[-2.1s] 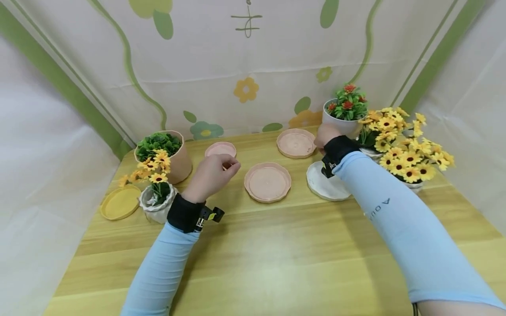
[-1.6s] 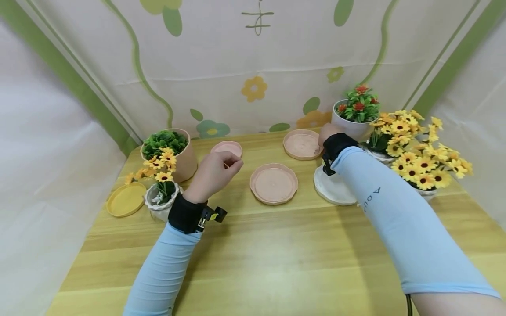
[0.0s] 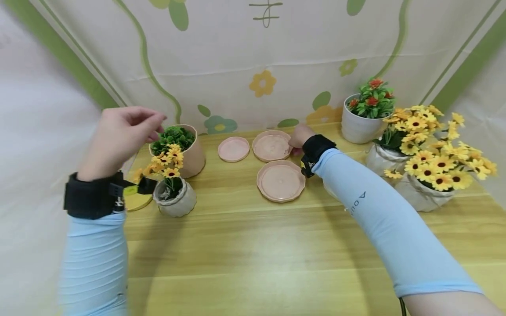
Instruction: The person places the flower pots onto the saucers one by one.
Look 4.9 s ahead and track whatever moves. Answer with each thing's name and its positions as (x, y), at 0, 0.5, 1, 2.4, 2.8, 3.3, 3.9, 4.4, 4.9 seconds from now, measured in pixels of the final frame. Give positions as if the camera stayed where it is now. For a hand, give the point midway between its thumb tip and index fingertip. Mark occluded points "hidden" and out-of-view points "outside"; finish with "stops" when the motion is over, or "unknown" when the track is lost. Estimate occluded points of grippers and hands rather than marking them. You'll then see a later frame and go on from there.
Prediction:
peach pot with green plant: (181, 152) (181, 152) (181, 152) (196, 116) (228, 105) (266, 110) (274, 123) (273, 129) (275, 129)
left hand: (162, 118) (136, 134) (147, 144) (169, 113) (200, 100) (236, 106) (247, 121) (251, 128) (253, 127)

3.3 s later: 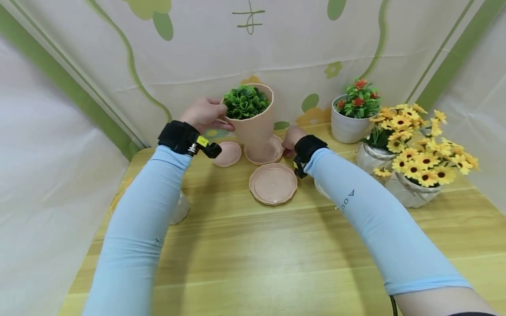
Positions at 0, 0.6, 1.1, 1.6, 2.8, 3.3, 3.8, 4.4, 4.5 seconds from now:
peach pot with green plant: (251, 116) (260, 128) (261, 133) stops
left hand: (223, 112) (235, 127) (240, 133) (242, 132) (236, 136) (236, 180) (232, 195) (244, 203) (247, 205)
right hand: (286, 148) (288, 147) (287, 147) (287, 147) (287, 149) (287, 150) (289, 155) (291, 170) (291, 172)

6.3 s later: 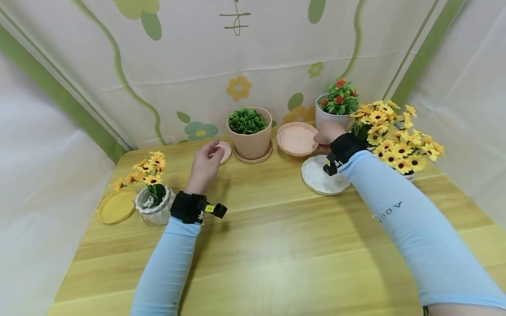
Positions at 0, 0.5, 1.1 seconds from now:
left hand: (219, 143) (225, 150) (235, 157)

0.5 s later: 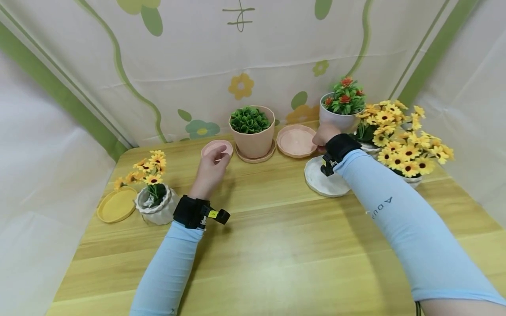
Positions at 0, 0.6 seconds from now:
left hand: (227, 150) (237, 157)

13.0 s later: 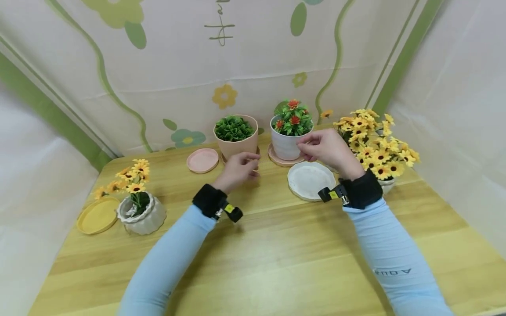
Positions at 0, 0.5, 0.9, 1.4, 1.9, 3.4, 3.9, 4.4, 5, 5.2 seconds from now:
small pink saucer: (202, 160) (202, 160) (202, 160) (203, 161) (202, 162) (251, 179) (261, 185) (265, 190) (269, 189) (269, 189)

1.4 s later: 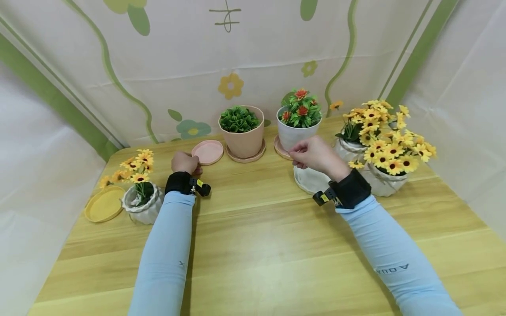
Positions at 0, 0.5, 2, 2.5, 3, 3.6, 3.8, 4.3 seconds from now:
small pink saucer: (207, 153) (206, 154) (255, 172) (265, 179) (270, 184) (274, 183) stops
left hand: (195, 158) (191, 157) (238, 170) (250, 177) (254, 180) (259, 182) stops
right hand: (291, 156) (289, 156) (280, 165) (283, 172) (286, 178) (293, 177) stops

